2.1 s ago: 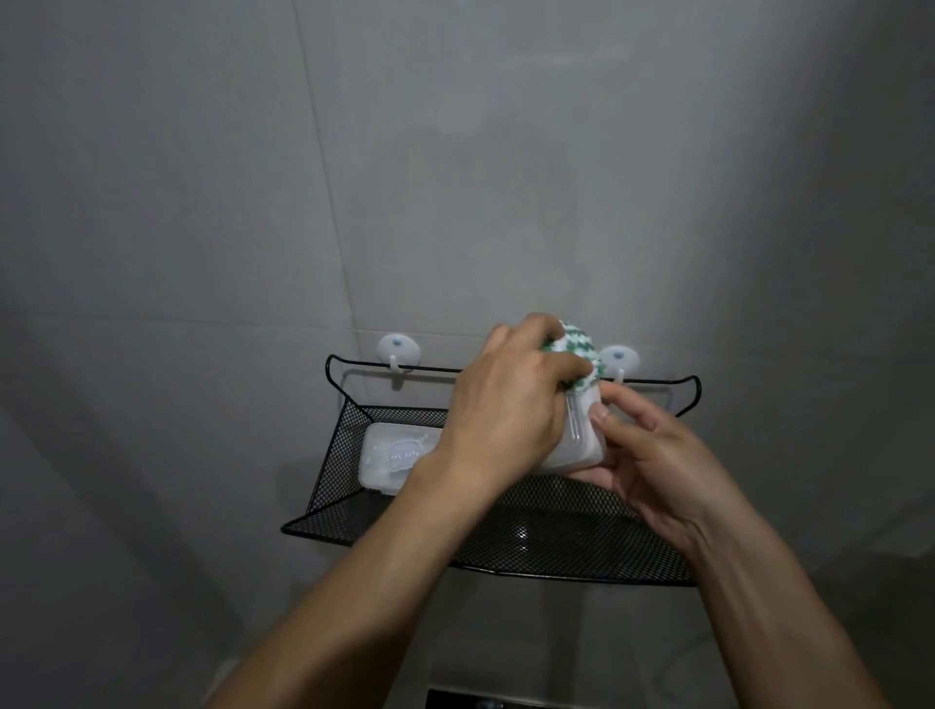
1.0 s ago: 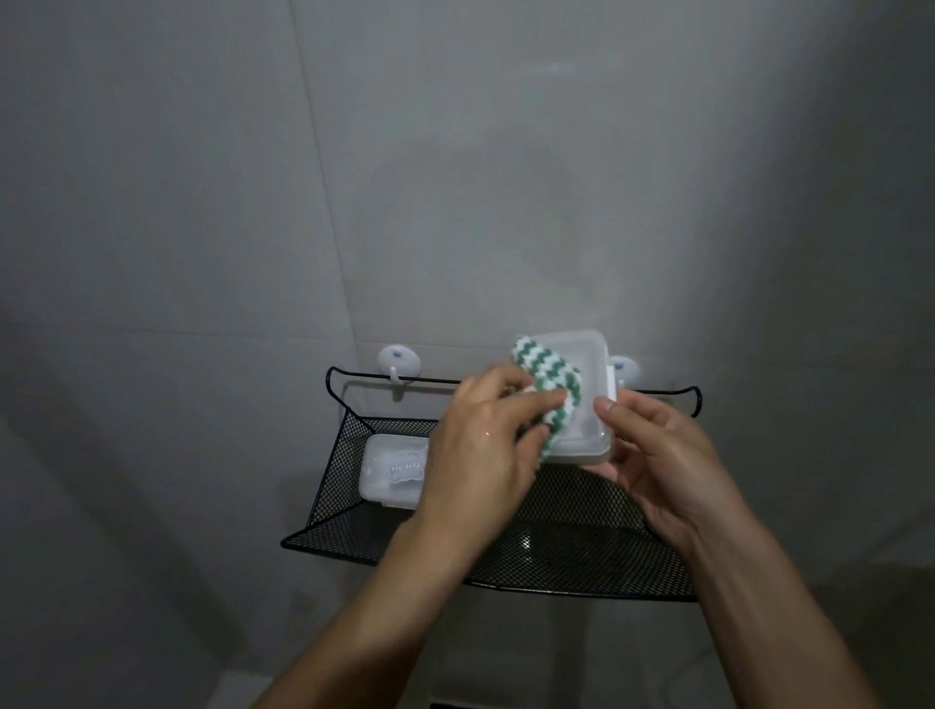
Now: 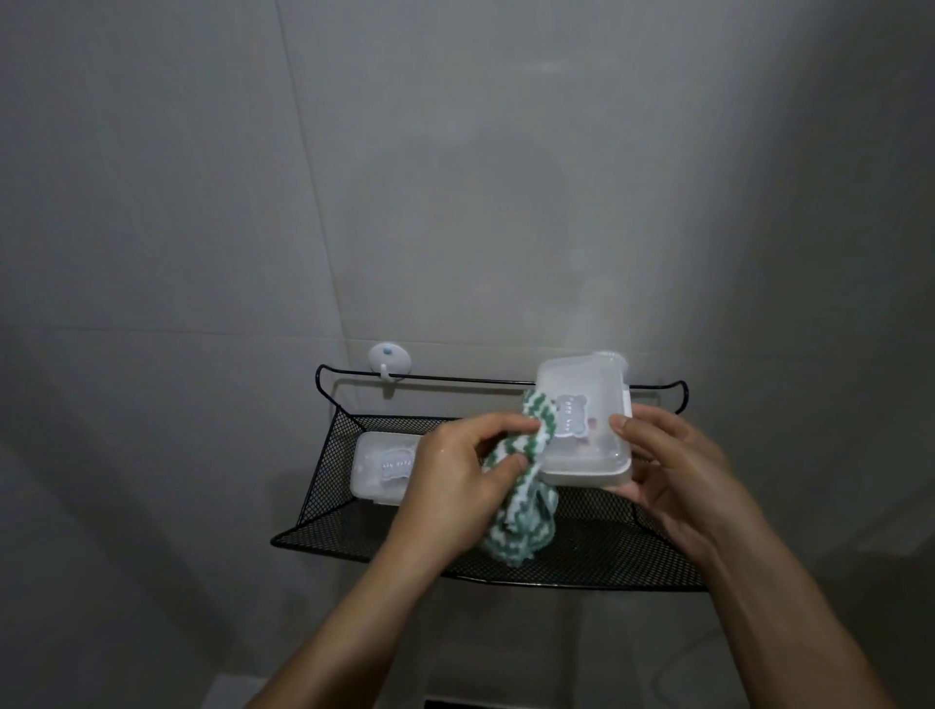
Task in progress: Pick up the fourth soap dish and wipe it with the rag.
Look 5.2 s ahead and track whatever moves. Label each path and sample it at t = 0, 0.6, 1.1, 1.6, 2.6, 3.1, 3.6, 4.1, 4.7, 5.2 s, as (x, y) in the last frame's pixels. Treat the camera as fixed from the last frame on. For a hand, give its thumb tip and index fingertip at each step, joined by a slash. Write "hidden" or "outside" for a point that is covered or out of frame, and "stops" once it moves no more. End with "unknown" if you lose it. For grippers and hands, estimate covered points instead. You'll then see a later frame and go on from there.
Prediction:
white soap dish with clear hinged lid: (581, 420) (561, 441) (559, 433) (611, 440) (596, 451) (578, 422) (595, 381) (582, 374) (570, 411) (557, 393)
green and white striped rag: (524, 482) (516, 514) (516, 514) (526, 515) (586, 385) (544, 369) (550, 424) (576, 465) (514, 412) (577, 459)
left hand: (519, 456)/(536, 423) (509, 463)/(518, 390) (542, 426)/(526, 434) (500, 529)/(540, 485) (607, 416)/(600, 367) (536, 388)/(539, 368) (551, 450)/(547, 431) (579, 462)/(569, 451) (500, 428)/(507, 431) (562, 467)/(584, 448)
right hand: (606, 426)/(605, 411) (594, 410)/(572, 425) (575, 450)/(566, 418) (619, 445)/(616, 421) (581, 443)/(574, 414) (591, 438)/(590, 399) (603, 407)/(609, 374) (589, 411)/(594, 384) (599, 427)/(595, 394) (584, 423)/(587, 381)

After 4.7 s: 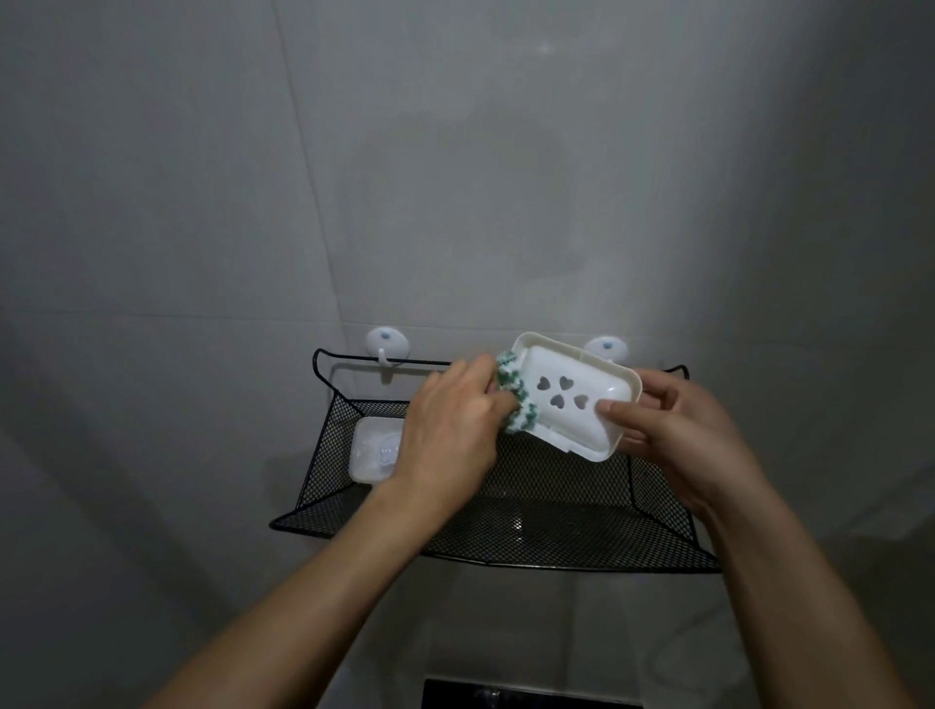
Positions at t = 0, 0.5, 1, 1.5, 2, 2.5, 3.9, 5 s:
white soap dish with clear hinged lid: (570, 395) (557, 377) (559, 395) (563, 389) (542, 375) (557, 398) (550, 407) (551, 426)
green and white striped rag: (514, 396) (577, 443) (502, 409) (574, 387) (551, 400) (546, 431) (437, 497) (437, 497)
left hand: (500, 412)/(506, 415) (562, 450)/(584, 432) (492, 350)/(500, 338) (548, 413)/(586, 399) (551, 436)/(582, 412) (539, 452)/(566, 441) (491, 405)/(480, 366) (464, 390)/(484, 386)
right hand: (599, 411)/(596, 378) (584, 407)/(588, 365) (587, 407)/(583, 373) (588, 415)/(584, 370) (585, 374)/(568, 366) (599, 389)/(588, 374) (586, 456)/(581, 374) (607, 426)/(580, 410)

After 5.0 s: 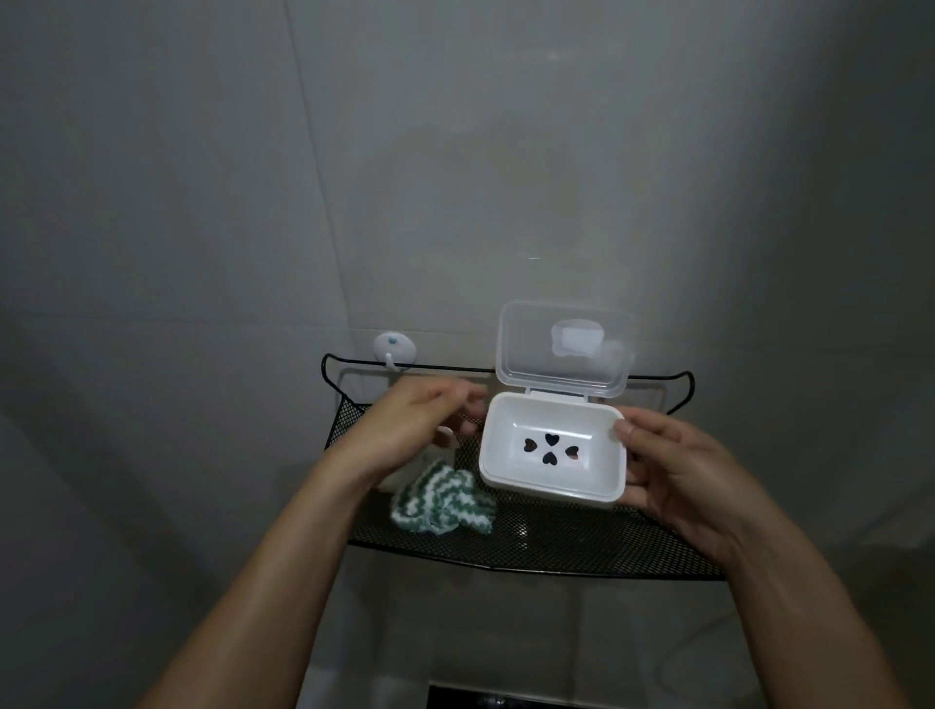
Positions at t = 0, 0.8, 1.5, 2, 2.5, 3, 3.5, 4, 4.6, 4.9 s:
white soap dish with clear hinged lid: (555, 431) (546, 411) (567, 410) (539, 373) (544, 383) (561, 387) (563, 406) (557, 412) (541, 419) (548, 443)
green and white striped rag: (443, 500) (485, 450) (501, 382) (547, 477) (546, 474) (550, 397) (539, 406) (467, 457) (519, 393) (578, 381)
left hand: (469, 395)/(489, 391) (496, 357)/(485, 356) (547, 406)/(552, 392) (587, 415)/(585, 387) (581, 434)/(576, 427) (580, 446)/(586, 426) (561, 468)/(572, 446) (485, 421)/(500, 404) (521, 382)/(516, 378) (571, 411)/(583, 397)
right hand: (611, 432)/(584, 415) (589, 416)/(574, 403) (585, 409)/(565, 398) (587, 405)/(561, 392) (589, 400)/(564, 396) (601, 389)/(575, 387) (595, 414)/(572, 409) (594, 418)/(577, 409) (571, 419)/(548, 406) (565, 420)/(538, 416)

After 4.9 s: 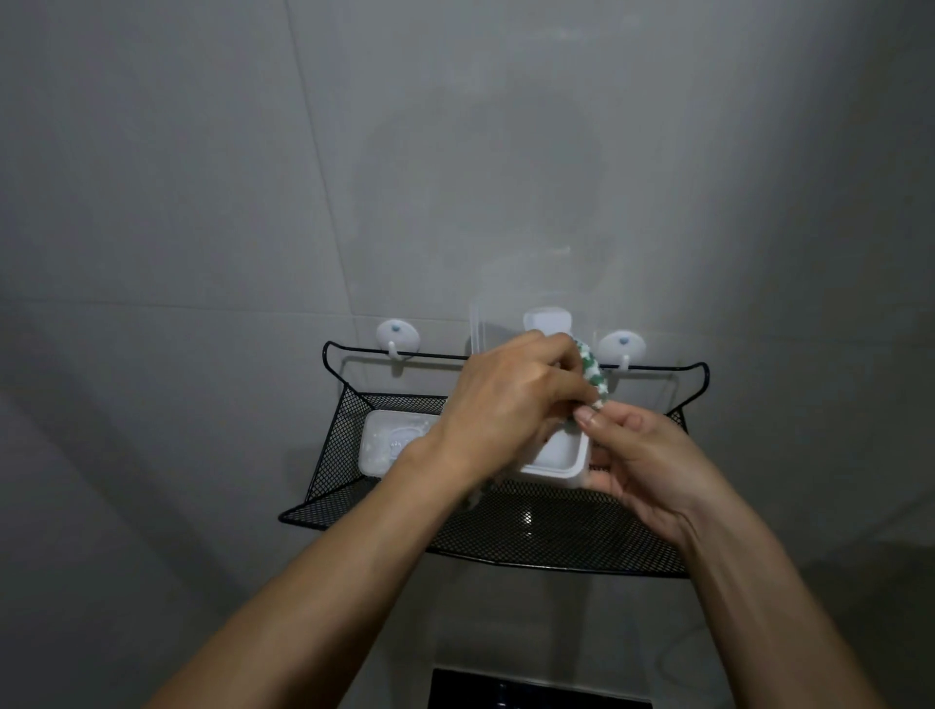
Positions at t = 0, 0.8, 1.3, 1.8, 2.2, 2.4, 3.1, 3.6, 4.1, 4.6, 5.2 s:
white soap dish with clear hinged lid: (555, 436) (545, 422) (585, 429) (583, 398) (570, 395) (568, 395) (528, 351) (545, 352) (558, 355) (527, 360) (545, 352)
green and white striped rag: (589, 373) (488, 491) (453, 481) (431, 451) (432, 488) (438, 494) (431, 483) (473, 366) (519, 415) (527, 427) (538, 419)
left hand: (580, 403)/(593, 388) (479, 434)/(481, 432) (455, 447)/(457, 419) (432, 382)/(454, 376) (504, 428)/(491, 420) (488, 422)/(489, 425) (473, 396)/(468, 408) (467, 339)/(466, 296) (512, 435)/(518, 359) (518, 425)/(504, 419) (535, 412)/(524, 400)
right hand: (573, 413)/(546, 407) (579, 423)/(569, 412) (612, 407)/(604, 382) (573, 369)/(577, 364) (552, 360)/(561, 348) (545, 352)/(558, 344) (572, 409)/(543, 408) (582, 404)/(558, 401) (600, 413)/(572, 408) (574, 416)/(548, 417) (584, 410)/(552, 408)

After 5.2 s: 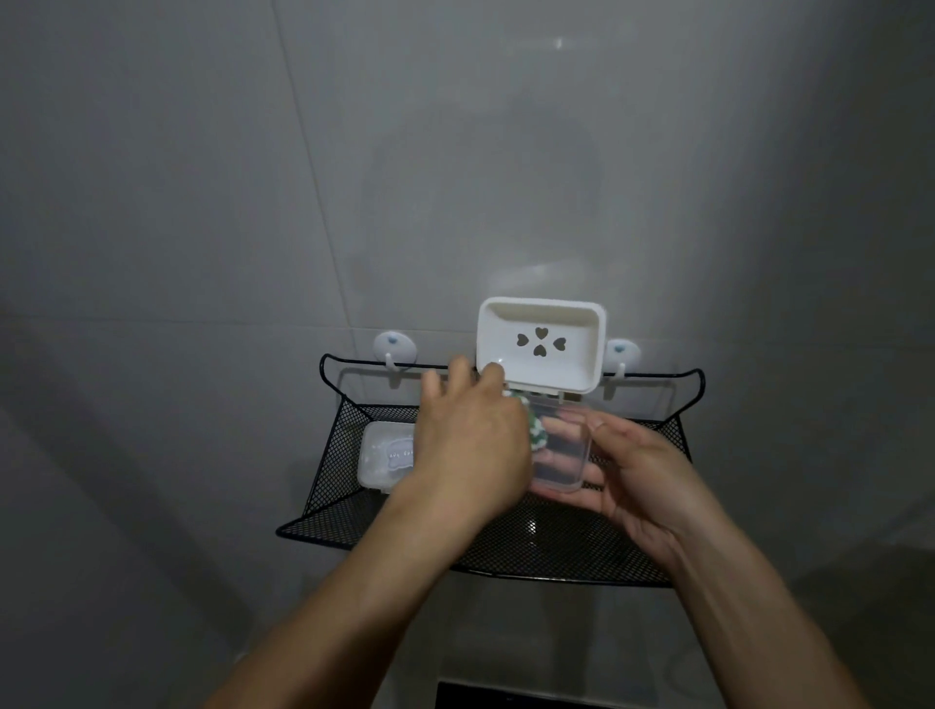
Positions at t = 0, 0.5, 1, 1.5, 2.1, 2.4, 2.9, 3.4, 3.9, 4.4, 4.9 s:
white soap dish with clear hinged lid: (541, 361) (537, 353) (545, 356) (550, 365) (537, 361) (560, 365) (563, 361) (576, 356) (606, 349) (589, 338) (561, 382)
green and white striped rag: (535, 428) (569, 437) (559, 469) (543, 475) (551, 420) (506, 418) (491, 501) (552, 464) (447, 437) (393, 502) (393, 502)
left hand: (531, 421)/(521, 410) (566, 431)/(589, 411) (556, 451)/(587, 447) (538, 463)/(574, 465) (553, 436)/(565, 418) (527, 422)/(498, 418) (524, 477)/(488, 465) (533, 477)/(538, 452) (433, 424)/(448, 401) (479, 421)/(480, 408) (431, 355)/(447, 336)
right hand: (581, 419)/(549, 417) (578, 414)/(544, 411) (582, 420)/(550, 416) (591, 433)/(561, 429) (585, 424)/(554, 424) (605, 426)/(576, 421) (599, 426)/(575, 419) (614, 416)/(586, 417) (640, 412)/(609, 411) (610, 407)/(588, 400) (579, 426)/(577, 415)

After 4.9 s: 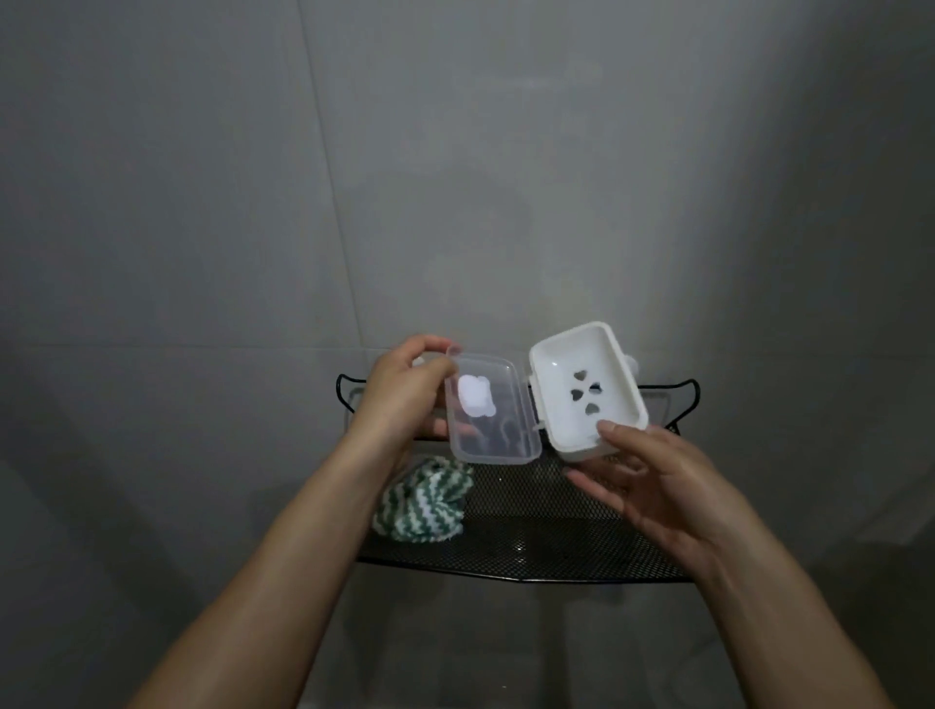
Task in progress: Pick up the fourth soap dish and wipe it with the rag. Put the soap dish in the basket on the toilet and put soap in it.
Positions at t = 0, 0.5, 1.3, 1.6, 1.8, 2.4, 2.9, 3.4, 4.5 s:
white soap dish with clear hinged lid: (576, 393) (552, 414) (392, 428) (331, 466) (291, 526) outside hidden hidden hidden
left hand: (450, 372)/(465, 353) (422, 354)/(412, 338) (332, 466)/(300, 404) (271, 524)/(241, 444) (236, 620)/(180, 512) unknown
right hand: (596, 433)/(590, 424) (589, 430)/(601, 425) (447, 429)/(458, 372) (391, 468)/(373, 383) (351, 512)/(320, 432) outside unknown

